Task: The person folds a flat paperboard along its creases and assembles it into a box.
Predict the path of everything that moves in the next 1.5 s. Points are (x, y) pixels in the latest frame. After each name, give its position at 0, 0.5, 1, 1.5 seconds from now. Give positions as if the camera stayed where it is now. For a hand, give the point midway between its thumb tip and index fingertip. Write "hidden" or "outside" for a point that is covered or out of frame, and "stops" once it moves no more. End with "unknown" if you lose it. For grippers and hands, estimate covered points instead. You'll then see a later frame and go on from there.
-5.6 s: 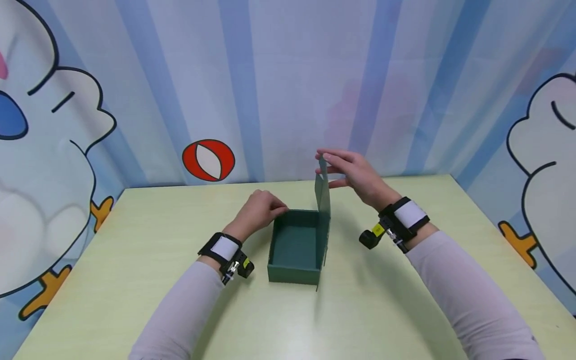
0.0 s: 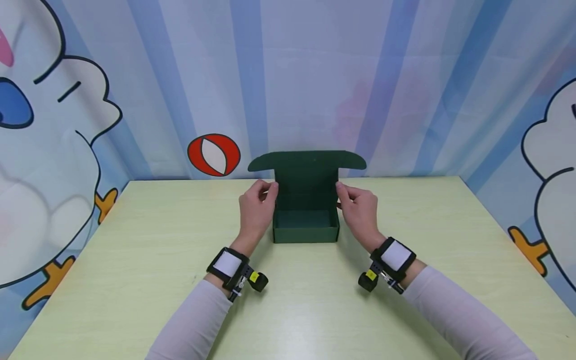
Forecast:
left hand: (278, 185) (277, 184) (277, 189) (278, 197)

